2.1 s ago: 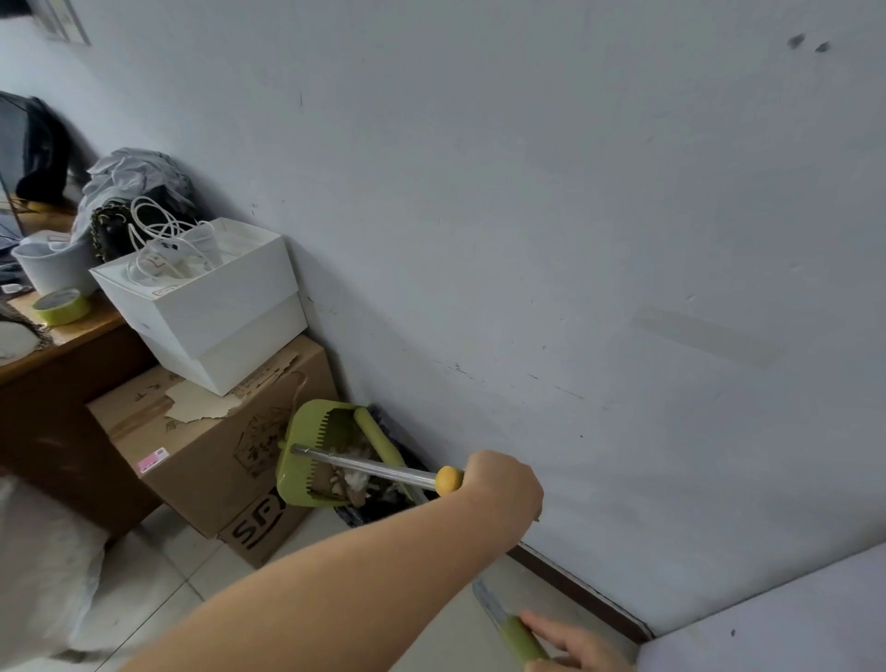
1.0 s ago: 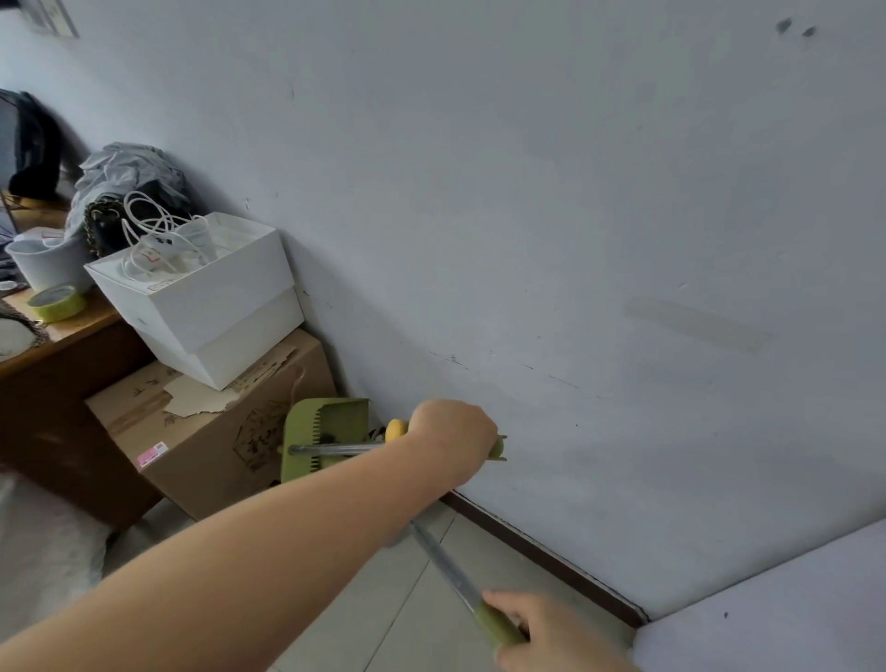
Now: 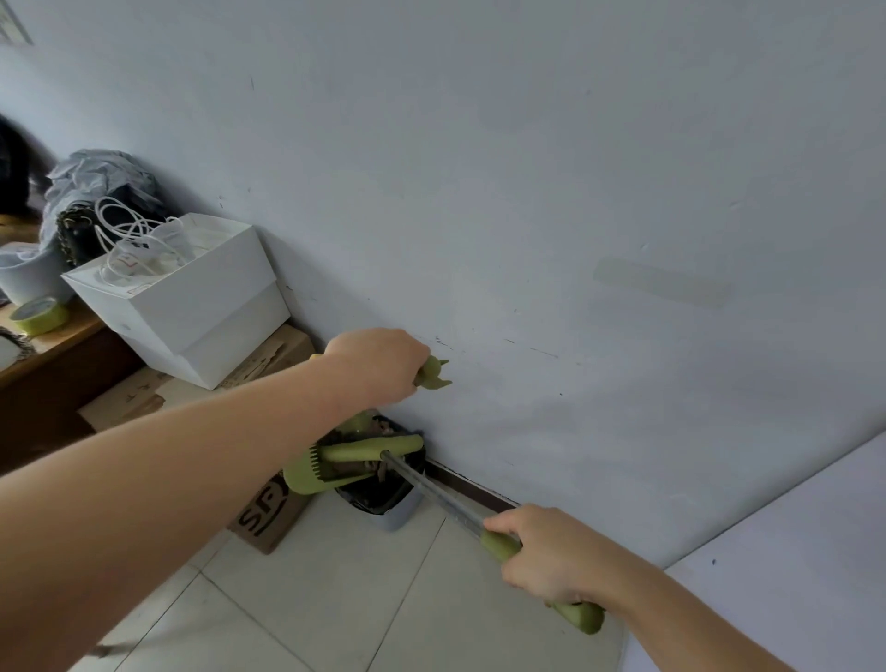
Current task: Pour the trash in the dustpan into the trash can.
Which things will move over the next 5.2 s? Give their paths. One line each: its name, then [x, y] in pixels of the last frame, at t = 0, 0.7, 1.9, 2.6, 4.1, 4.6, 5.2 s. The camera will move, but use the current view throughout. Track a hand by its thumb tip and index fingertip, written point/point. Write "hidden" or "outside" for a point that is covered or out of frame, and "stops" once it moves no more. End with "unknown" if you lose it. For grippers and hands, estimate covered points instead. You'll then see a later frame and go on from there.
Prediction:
green long-handled dustpan: [316, 464] [316, 459] [323, 450] [310, 445] [292, 458] [289, 474] [251, 520]
green broom with metal pole: [438, 497] [444, 507] [440, 482] [437, 489] [410, 483] [418, 478] [420, 487]
pile of paper and cardboard scraps: [357, 468] [360, 481] [377, 463] [392, 475] [384, 467] stops
left hand: [407, 375]/[403, 379] [411, 377]/[400, 375] [404, 357]/[398, 361] [382, 346]/[377, 350] [358, 354]/[351, 357] [358, 362]/[349, 364] [317, 387]/[300, 385]
right hand: [515, 561]/[478, 520] [531, 578]/[500, 555] [534, 577]/[528, 596] [506, 582]/[498, 556] [473, 537]/[463, 515] [524, 543]/[490, 517] [547, 540]/[501, 526]

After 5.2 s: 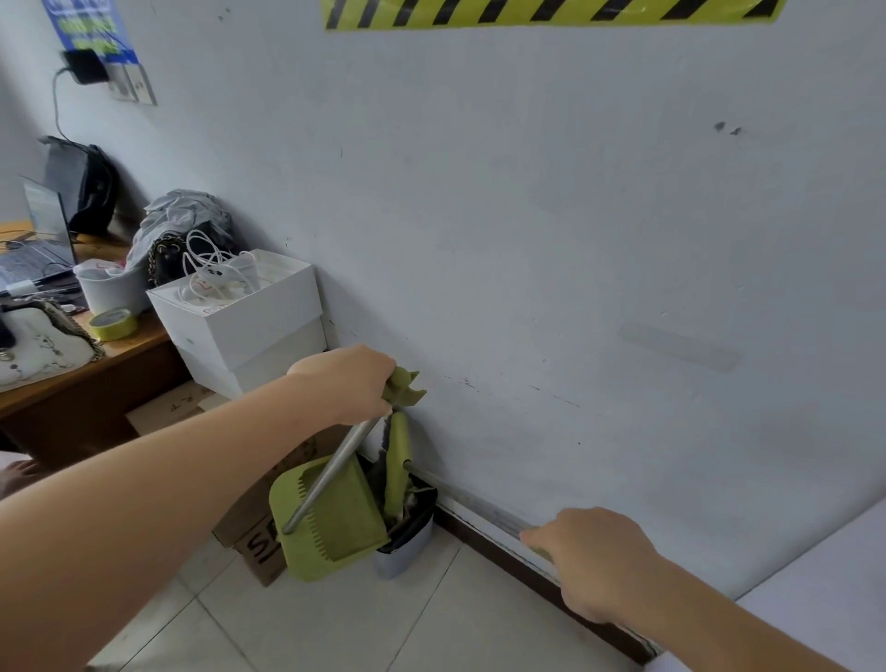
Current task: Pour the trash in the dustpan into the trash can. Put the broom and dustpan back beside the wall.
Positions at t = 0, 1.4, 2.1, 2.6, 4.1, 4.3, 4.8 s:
green long-handled dustpan: [327, 506] [287, 630] [253, 656] outside outside outside outside
green broom with metal pole: [464, 499] [387, 541] [350, 576] [364, 626] [478, 599] [492, 598] [509, 611]
left hand: [388, 400]/[377, 396] [324, 518]/[317, 514] [296, 560]/[291, 546] [335, 621]/[337, 610] [455, 638]/[467, 589] [469, 632]/[481, 616] [483, 650]/[534, 609]
right hand: [577, 553]/[534, 541] [443, 516]/[440, 515] [403, 545]/[413, 555] [402, 590]/[404, 628] [494, 580]/[500, 606] [512, 578]/[515, 605] [532, 594]/[534, 615]

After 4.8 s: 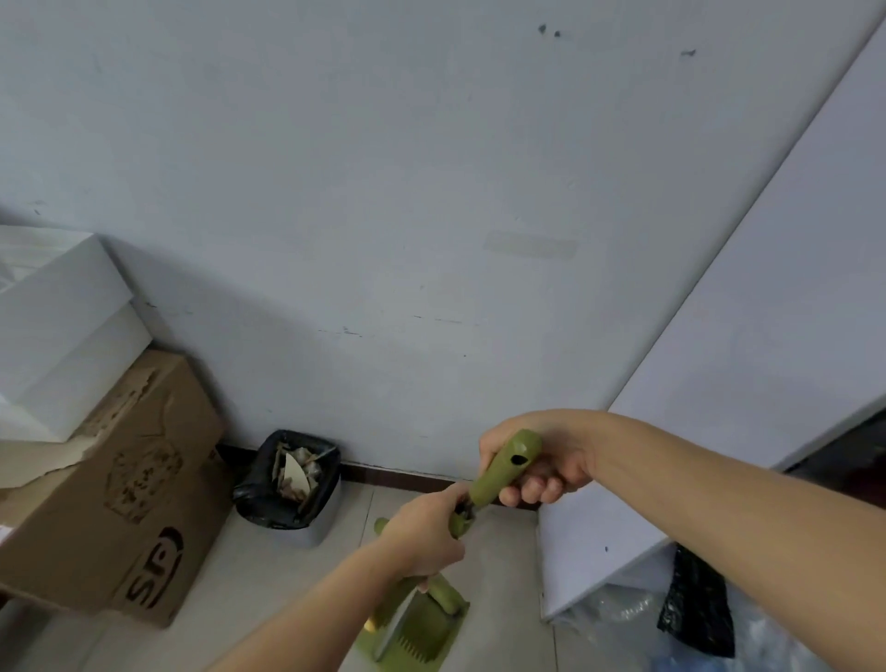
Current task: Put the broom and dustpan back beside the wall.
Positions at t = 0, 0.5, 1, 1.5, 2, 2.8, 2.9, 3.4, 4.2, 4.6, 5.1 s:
green long-handled dustpan: [410, 621] [436, 609] [437, 590] [465, 550] [499, 505] [497, 484] [501, 480] [502, 470] [551, 399] [572, 336] [574, 294]
green broom with metal pole: [478, 496] [489, 491] [482, 459] [508, 451] [545, 427] [552, 424] [556, 419] [563, 405] [603, 339] [620, 278] [624, 242]
left hand: [455, 542]/[483, 492] [473, 534]/[491, 516] [482, 501]/[486, 477] [515, 469]/[524, 454] [541, 467]/[528, 441] [512, 445]/[511, 442] [515, 439]/[518, 435] [520, 428]/[521, 419] [564, 364]/[517, 355] [581, 320]/[535, 317] [582, 274]/[542, 269]
right hand: [491, 475]/[500, 488] [492, 455]/[505, 472] [495, 411]/[490, 438] [504, 426]/[496, 419] [540, 393]/[540, 389] [532, 403]/[535, 387] [536, 398]/[537, 382] [542, 385]/[547, 370] [589, 308]/[603, 300] [600, 267]/[618, 264] [611, 224]/[627, 219]

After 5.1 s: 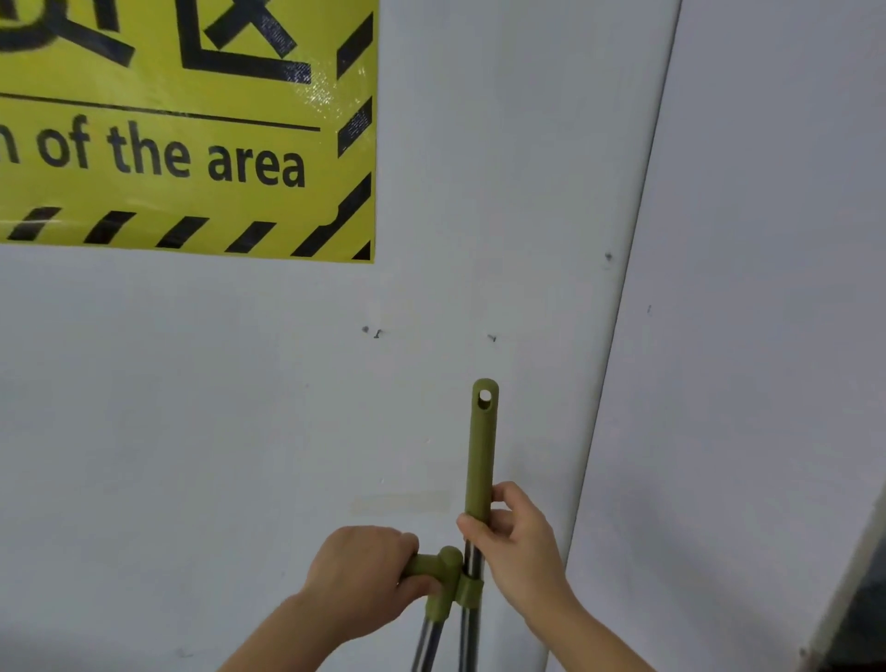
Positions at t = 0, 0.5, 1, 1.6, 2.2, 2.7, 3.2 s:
green long-handled dustpan: [438, 603] [450, 542] [459, 509] [458, 506] [458, 500] [456, 504] [457, 509]
green broom with metal pole: [475, 533] [486, 482] [488, 457] [487, 456] [485, 452] [483, 459] [484, 463]
left hand: [442, 575]/[399, 572] [456, 514]/[417, 507] [455, 476]/[433, 463] [453, 475]/[438, 464] [452, 472]/[439, 463] [452, 471]/[436, 463] [456, 479]/[438, 466]
right hand: [457, 514]/[472, 505] [472, 456]/[484, 450] [474, 427]/[485, 421] stops

